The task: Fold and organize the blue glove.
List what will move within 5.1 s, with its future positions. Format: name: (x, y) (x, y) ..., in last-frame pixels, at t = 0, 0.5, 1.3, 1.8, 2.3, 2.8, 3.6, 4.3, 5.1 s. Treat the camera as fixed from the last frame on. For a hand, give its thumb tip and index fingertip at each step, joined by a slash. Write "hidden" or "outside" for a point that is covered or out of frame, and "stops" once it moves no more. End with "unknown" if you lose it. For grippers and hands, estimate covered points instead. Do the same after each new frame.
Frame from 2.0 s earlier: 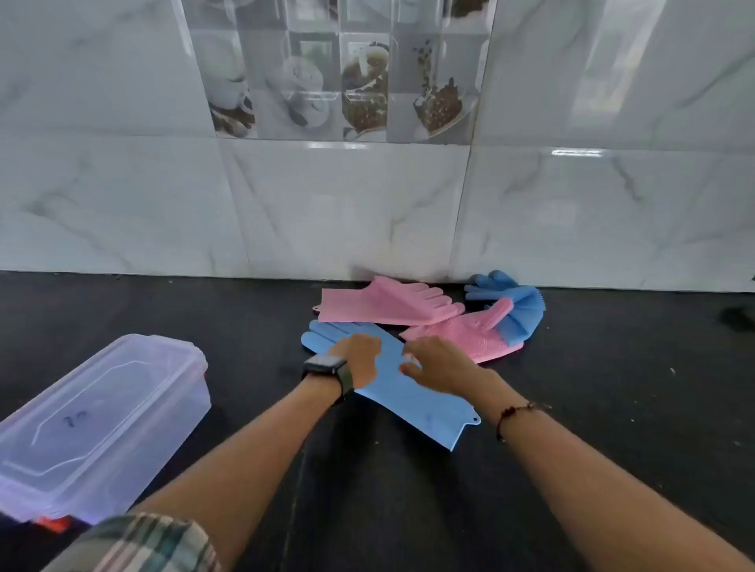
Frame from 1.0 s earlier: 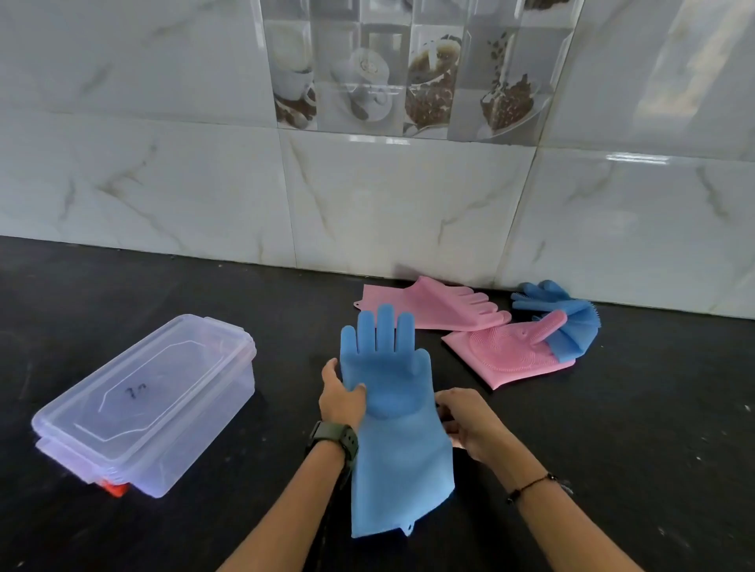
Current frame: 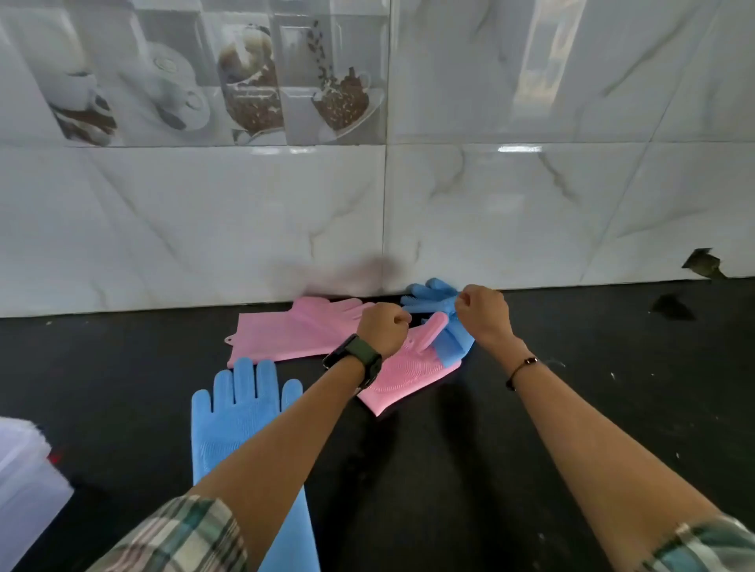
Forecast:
blue rubber glove: (242, 436) (242, 436) (242, 436) (242, 436) (242, 436) (242, 436) (271, 497) (265, 501) (262, 455)
blue rubber glove: (446, 318) (455, 327) (301, 359) (248, 489) (254, 485) (253, 502) (251, 500) (246, 511) (242, 436)
left hand: (402, 320)/(406, 325) (404, 307)/(411, 309) (246, 312)/(263, 307) (216, 447)/(231, 441) (227, 445)/(236, 432) (215, 513)/(194, 469) outside/(221, 559) outside (191, 464)/(213, 423)
right hand: (466, 298)/(464, 311) (424, 322)/(427, 310) (309, 258)/(298, 260) (235, 454)/(273, 416) (270, 477)/(280, 420) (273, 495)/(278, 444) (311, 538)/(289, 492) outside (289, 435)/(287, 399)

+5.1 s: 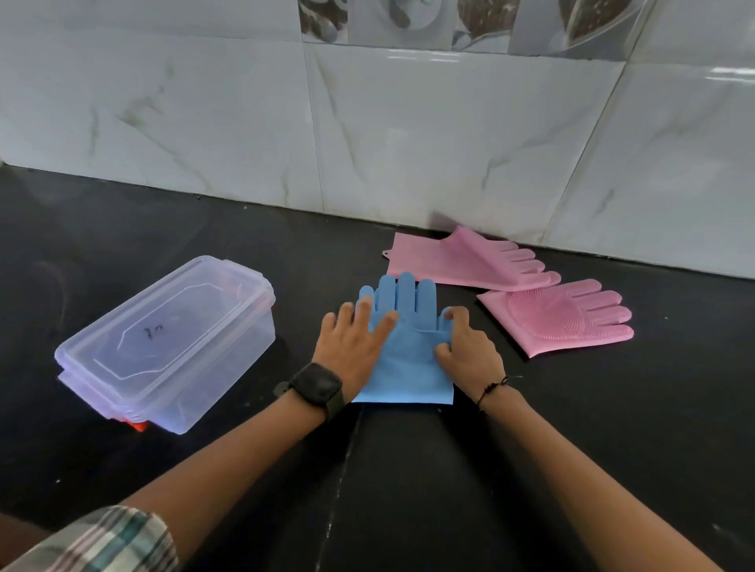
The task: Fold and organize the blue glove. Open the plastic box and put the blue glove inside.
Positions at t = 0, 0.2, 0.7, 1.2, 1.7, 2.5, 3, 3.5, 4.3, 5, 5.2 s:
blue rubber glove: (405, 360) (404, 359) (404, 357) (405, 363) (392, 345) (464, 368) (558, 468) (553, 497) (538, 511) (518, 530) (518, 530)
blue rubber glove: (405, 336) (405, 333) (402, 329) (393, 342) (386, 340) (466, 370) (569, 475) (562, 507) (542, 517) (518, 530) (518, 530)
clear plastic box: (175, 354) (175, 354) (175, 354) (175, 354) (175, 354) (175, 354) (175, 354) (175, 354) (207, 350) (351, 325) (351, 318)
clear plastic lid: (165, 326) (165, 326) (165, 326) (165, 326) (165, 326) (165, 326) (165, 326) (165, 326) (177, 318) (349, 288) (351, 279)
left hand: (366, 344)/(385, 317) (351, 365)/(390, 346) (356, 385)/(391, 345) (372, 377)/(377, 364) (368, 328)/(353, 340) (438, 347)/(433, 365) (516, 440)/(492, 378) (529, 425)/(513, 357) (84, 372)/(84, 380) (275, 280)/(262, 277) (272, 267)/(269, 282)
right hand: (447, 347)/(447, 317) (451, 350)/(450, 311) (462, 383)/(422, 349) (451, 363)/(445, 366) (433, 315)/(449, 300) (485, 348)/(491, 358) (576, 434)/(622, 403) (552, 414)/(557, 358) (232, 272)/(242, 277) (407, 271)/(417, 274) (423, 269)/(431, 280)

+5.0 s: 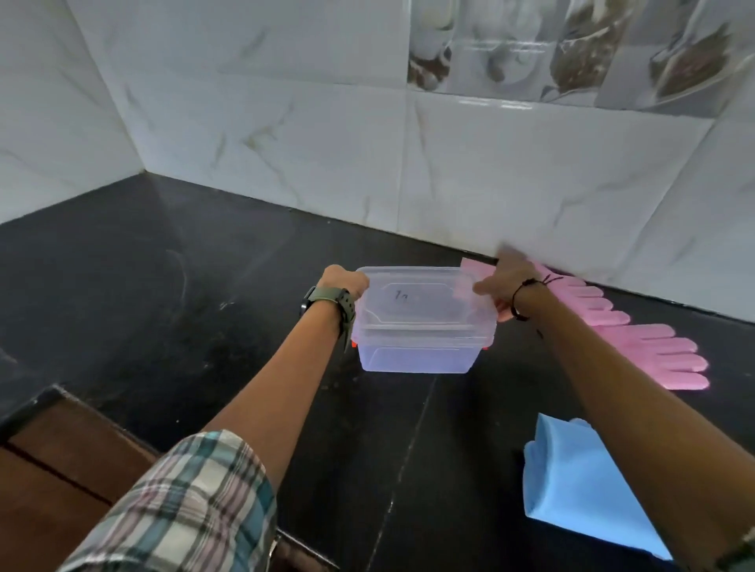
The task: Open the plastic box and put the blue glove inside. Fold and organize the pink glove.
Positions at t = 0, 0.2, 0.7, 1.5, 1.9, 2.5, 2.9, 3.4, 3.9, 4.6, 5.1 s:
blue rubber glove: (584, 484) (584, 484) (584, 484) (644, 499) (632, 490) (433, 288) (426, 316) (415, 321) stops
blue rubber glove: (584, 484) (584, 484) (584, 484) (644, 499) (632, 490) (433, 288) (426, 316) (415, 321) stops
pink rubber glove: (655, 356) (655, 356) (655, 356) (655, 356) (655, 356) (655, 356) (655, 356) (655, 356) (619, 351) (598, 386) (606, 447)
clear plastic lid: (422, 300) (429, 291) (404, 414) (402, 422) stops
left hand: (363, 284)/(350, 280) (364, 272)/(361, 284) (295, 399)/(327, 394) (585, 461)/(563, 474) (602, 502)/(584, 482) (413, 304)/(411, 294) (398, 324)/(388, 298) (584, 266)/(602, 269) (564, 329)/(551, 319) (593, 346)/(597, 356) (567, 306)/(562, 304)
right hand: (478, 290)/(488, 293) (496, 289)/(503, 299) (496, 414)/(480, 397) (649, 466)/(658, 508) (637, 491)/(634, 495) (450, 305)/(455, 306) (442, 326)/(445, 318) (621, 285)/(616, 294) (642, 375)/(641, 380) (697, 384)/(689, 370) (620, 345)/(612, 345)

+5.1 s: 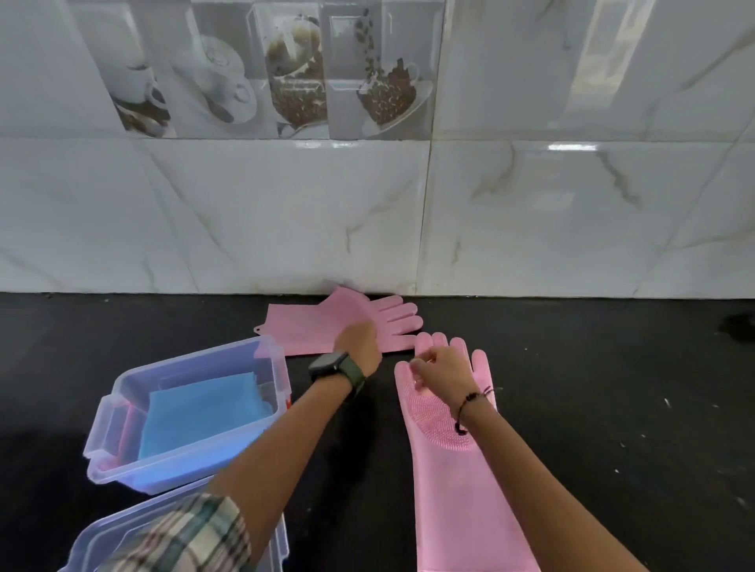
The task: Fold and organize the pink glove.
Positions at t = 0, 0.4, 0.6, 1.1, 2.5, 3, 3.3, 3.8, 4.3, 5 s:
pink rubber glove: (458, 466) (458, 466) (458, 466) (458, 466) (458, 466) (458, 466) (458, 466) (458, 466) (458, 466) (465, 445)
pink rubber glove: (336, 323) (342, 324) (353, 319) (439, 273) (464, 467) (466, 464) (464, 454) (455, 429) (456, 438) (467, 443)
left hand: (369, 338)/(369, 335) (341, 299)/(336, 299) (346, 295)/(349, 287) (406, 243)/(416, 232) (429, 484)/(445, 468) (397, 376)/(395, 382) (400, 358)/(399, 362) (408, 332)/(411, 333) (416, 419)/(400, 380) (409, 424)/(421, 408)

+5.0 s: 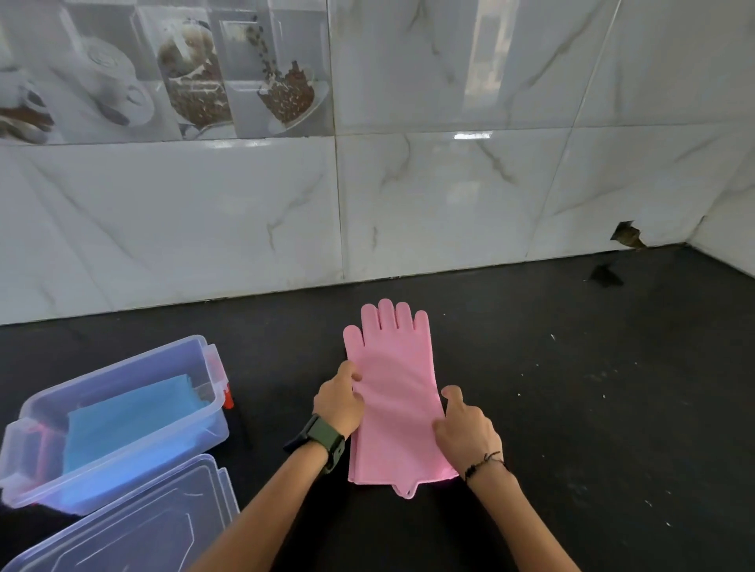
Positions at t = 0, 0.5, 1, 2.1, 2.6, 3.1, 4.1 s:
pink rubber glove: (398, 399) (398, 401) (395, 383) (391, 369) (398, 424) (400, 392) (283, 334)
pink rubber glove: (398, 395) (398, 399) (395, 380) (390, 361) (398, 412) (400, 392) (283, 334)
left hand: (348, 392)/(357, 377) (345, 456)/(383, 444) (348, 408)/(360, 408) (349, 377)/(377, 365) (359, 432)/(371, 427) (370, 367)/(357, 381) (245, 345)/(241, 357)
right hand: (442, 413)/(441, 395) (469, 500)/(440, 473) (440, 472)/(419, 432) (449, 401)/(419, 372) (441, 424)/(432, 426) (442, 361)/(447, 363) (296, 326)/(306, 326)

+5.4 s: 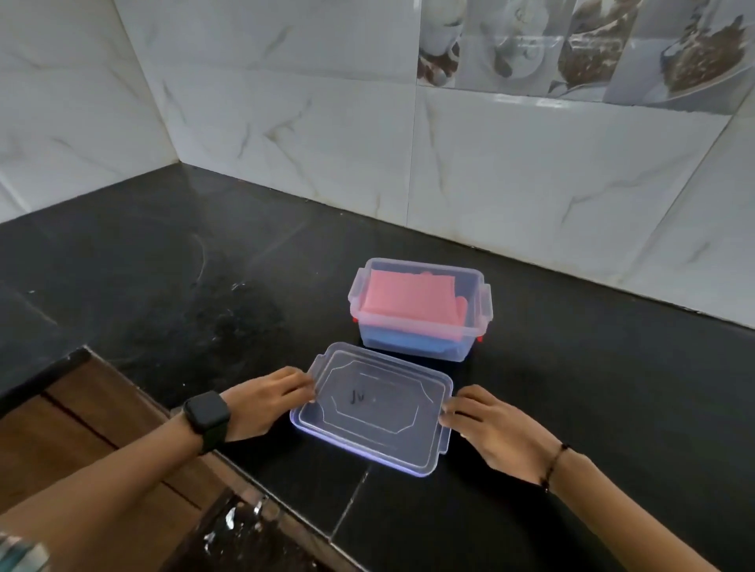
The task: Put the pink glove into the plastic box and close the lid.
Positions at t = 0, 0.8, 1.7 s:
clear plastic lid: (375, 407) (431, 279) (437, 300)
left hand: (273, 434)/(310, 408) (377, 235)/(372, 250) (382, 263)/(380, 278)
right hand: (470, 453)/(439, 431) (495, 268)/(489, 293) (501, 283)/(501, 295)

